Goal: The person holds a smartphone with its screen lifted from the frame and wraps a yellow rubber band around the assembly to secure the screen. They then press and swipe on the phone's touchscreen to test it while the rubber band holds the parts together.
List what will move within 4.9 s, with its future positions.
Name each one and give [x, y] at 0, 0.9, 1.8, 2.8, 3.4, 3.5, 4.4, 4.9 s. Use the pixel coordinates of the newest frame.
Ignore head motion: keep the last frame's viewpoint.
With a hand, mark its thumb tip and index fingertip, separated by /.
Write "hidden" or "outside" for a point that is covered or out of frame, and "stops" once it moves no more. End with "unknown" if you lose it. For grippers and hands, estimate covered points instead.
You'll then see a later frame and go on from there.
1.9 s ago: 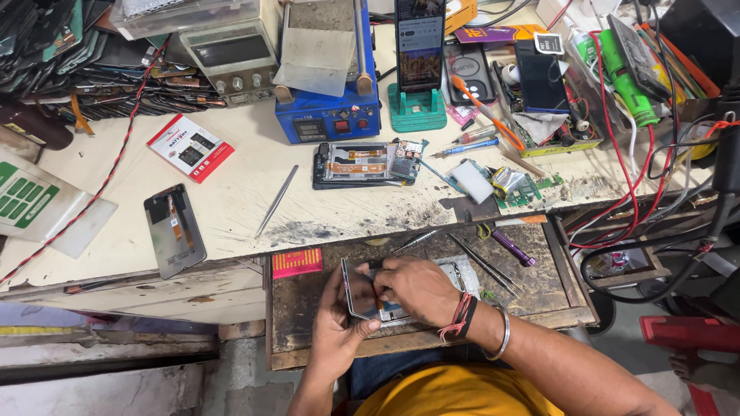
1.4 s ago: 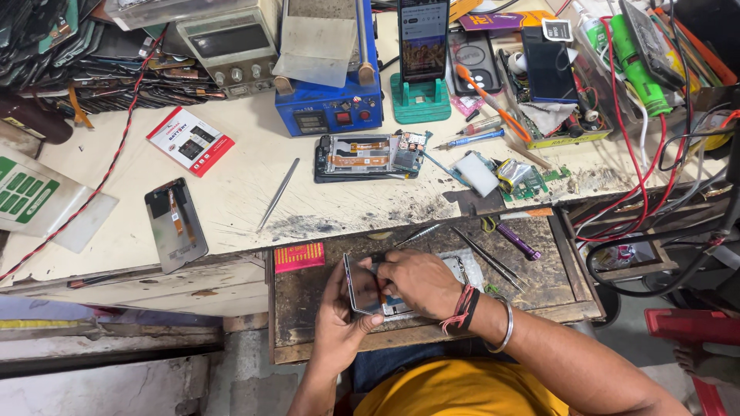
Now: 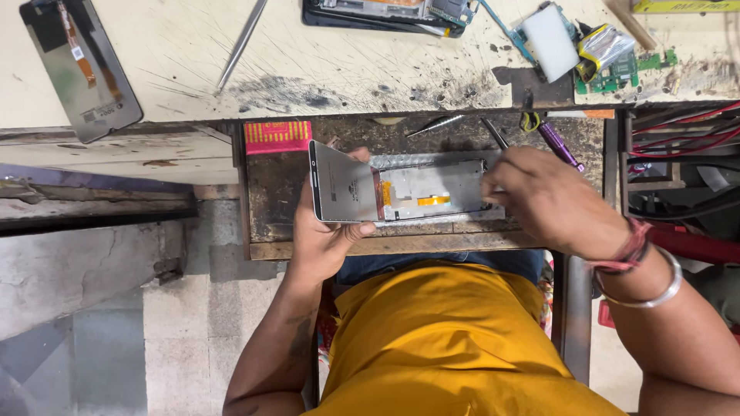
white-bezel phone screen: [343, 185] [340, 198] [344, 206] [347, 204] [340, 197] [339, 195] [406, 202] [438, 192]
red adhesive backing strip: [378, 194] [380, 198] [385, 204] [385, 202] [384, 198] [386, 209] hidden hidden
left hand: [373, 222]/[334, 148] [378, 231]/[329, 154] [379, 238]/[341, 160] [383, 234]/[341, 154] [372, 237]/[332, 149] [373, 235]/[330, 147] [418, 241]/[376, 146] [419, 236]/[414, 138]
right hand: [507, 199]/[493, 190] [685, 252]/[697, 250] [383, 181]/[380, 161] [386, 178]/[382, 165] [414, 211]/[394, 194] [415, 229]/[400, 217] [722, 280]/[730, 275] [685, 238]/[693, 228]

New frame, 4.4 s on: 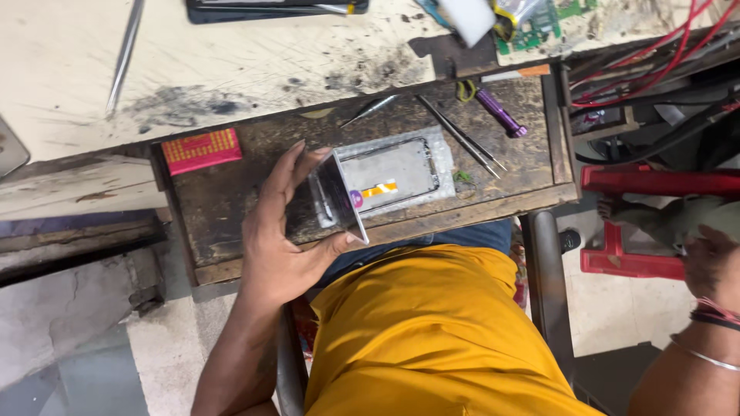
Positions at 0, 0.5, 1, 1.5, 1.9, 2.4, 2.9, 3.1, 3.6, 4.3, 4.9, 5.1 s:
white-bezel phone screen: [342, 196] [379, 179] [390, 170] [385, 175] [378, 176] [378, 179] [379, 175] [379, 174] [379, 173] [375, 176] stops
left hand: [363, 234]/[297, 143] [370, 227]/[341, 127] [371, 215]/[351, 120] [366, 210]/[361, 119] [352, 235]/[307, 130] [346, 220]/[306, 138] [357, 226]/[310, 131] [346, 211]/[306, 135] [333, 189]/[314, 139] [333, 190]/[314, 138] [330, 195]/[313, 146] [345, 188]/[310, 144]
right hand: [680, 214]/[686, 208] [634, 183]/[641, 171] [429, 211]/[404, 145] [416, 205]/[385, 149] [423, 203]/[397, 153] [428, 201]/[405, 158] [432, 202]/[409, 162] [431, 202]/[410, 161] [430, 202]/[407, 162] [426, 204]/[400, 167] [420, 210]/[394, 171] [419, 213]/[393, 169]

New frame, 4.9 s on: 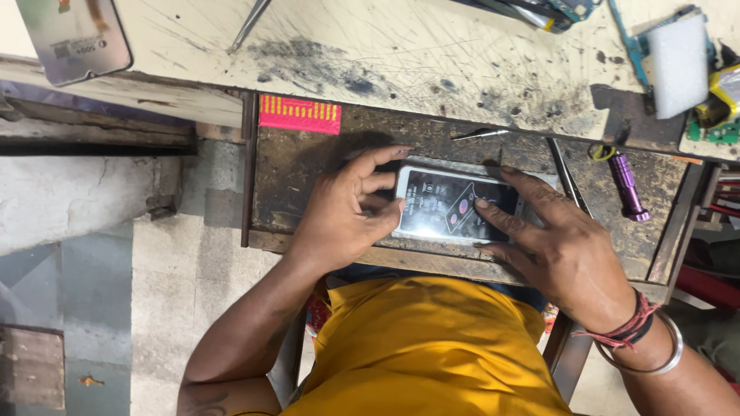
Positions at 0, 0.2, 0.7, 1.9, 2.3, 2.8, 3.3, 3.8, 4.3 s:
white-bezel phone screen: [456, 207] [455, 208] [462, 221] [507, 268] [487, 264] [462, 255] [451, 247] [526, 245] [557, 238]
smartphone body frame: [456, 207] [451, 206] [449, 205] [484, 238] [466, 239] [440, 237] [432, 232] [512, 232] [548, 225]
left hand: [403, 207]/[403, 147] [422, 207]/[402, 145] [418, 218]/[408, 172] [498, 276]/[499, 235] [490, 274]/[492, 227] [464, 273]/[466, 230] [455, 262]/[454, 230] [414, 217]/[419, 204] [350, 120]/[334, 36]
right hand: [489, 257]/[481, 209] [486, 259]/[480, 207] [513, 227]/[522, 204] [522, 302]/[554, 255] [512, 281]/[529, 271] [495, 295]/[511, 254] [481, 278]/[493, 249] [539, 266]/[544, 239] [567, 261]/[574, 238]

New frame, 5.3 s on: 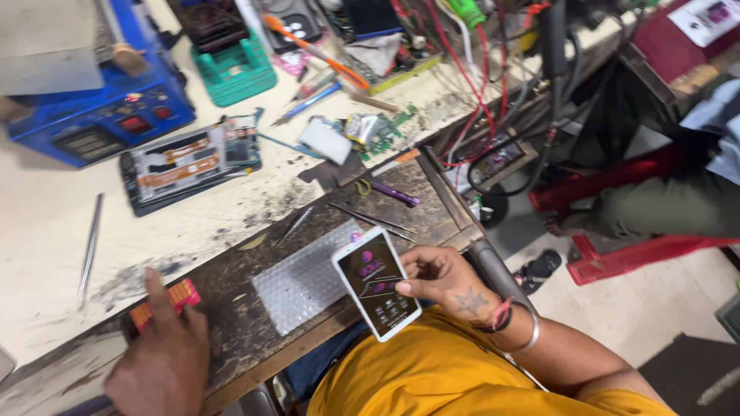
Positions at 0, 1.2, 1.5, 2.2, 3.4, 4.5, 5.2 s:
white-bezel phone screen: [377, 284] [390, 283] [388, 285] [350, 315] [282, 346] [305, 309] [302, 308]
smartphone body frame: [377, 284] [390, 283] [388, 285] [350, 315] [282, 346] [305, 309] [302, 308]
left hand: [191, 303]/[143, 269] [205, 297]/[160, 260] [212, 295]/[166, 264] [356, 316]/[364, 306] [295, 346]/[281, 328] [310, 307]/[318, 306] [307, 307]/[313, 303]
right hand: [399, 288]/[391, 273] [409, 286]/[402, 272] [408, 288]/[399, 273] [392, 308]/[380, 283] [456, 136]/[462, 137] [508, 150]/[503, 159] [508, 121]/[487, 130]

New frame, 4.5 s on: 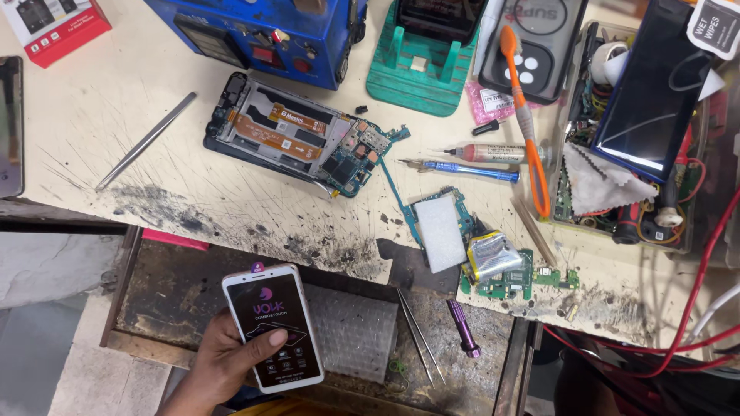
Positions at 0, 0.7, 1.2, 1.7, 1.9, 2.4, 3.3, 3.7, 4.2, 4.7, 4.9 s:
white-bezel phone screen: [273, 329] [272, 327] [239, 324] [227, 317] [243, 315] [263, 326] [272, 330] [276, 328] [265, 367] [282, 385] [280, 401]
smartphone body frame: [273, 329] [272, 327] [239, 324] [227, 317] [243, 315] [263, 326] [272, 330] [276, 328] [265, 367] [282, 385] [280, 401]
bunch of yellow rubber bands: hidden hidden hidden outside outside [446, 175] [419, 195] stops
single yellow rubber band: hidden hidden hidden hidden hidden hidden hidden hidden [327, 342] [314, 380] [314, 391]
left hand: [278, 333]/[287, 335] [276, 332]/[285, 329] [245, 333]/[251, 312] [233, 324]/[243, 297] [245, 326]/[252, 296] [266, 335]/[284, 327] [274, 339]/[291, 336] [279, 339]/[294, 336] [269, 384]/[289, 373] [281, 402]/[302, 393] outside/[303, 396]
right hand: [608, 336]/[592, 336] [641, 321]/[607, 304] [636, 339]/[635, 340] outside outside [486, 158]/[474, 145] [505, 142]/[478, 117] [464, 160]/[472, 152] [339, 354]/[348, 338] [318, 385]/[327, 376] [315, 387]/[320, 376]

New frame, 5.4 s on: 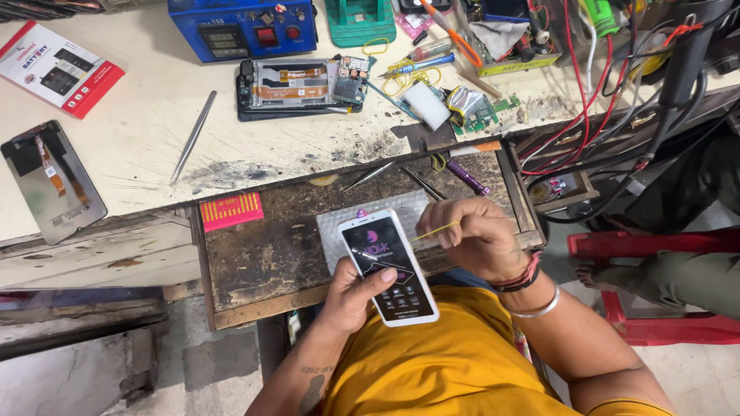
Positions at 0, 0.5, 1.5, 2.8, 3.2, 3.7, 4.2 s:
white-bezel phone screen: [388, 268] [364, 234] [393, 275] [376, 249] [379, 250] stops
smartphone body frame: [388, 268] [364, 234] [393, 275] [374, 249] [379, 250] stops
single yellow rubber band: [437, 230] [440, 257] [405, 267] [392, 241] [396, 244] stops
left hand: [392, 272]/[400, 265] [377, 240]/[385, 236] [403, 281]/[407, 284] [317, 246]/[390, 206] [323, 247]/[392, 206] [324, 245]/[392, 205] [326, 243]/[400, 211]
right hand: [459, 235]/[455, 242] [441, 290]/[418, 224] [424, 293]/[395, 252] [415, 302]/[405, 306] stops

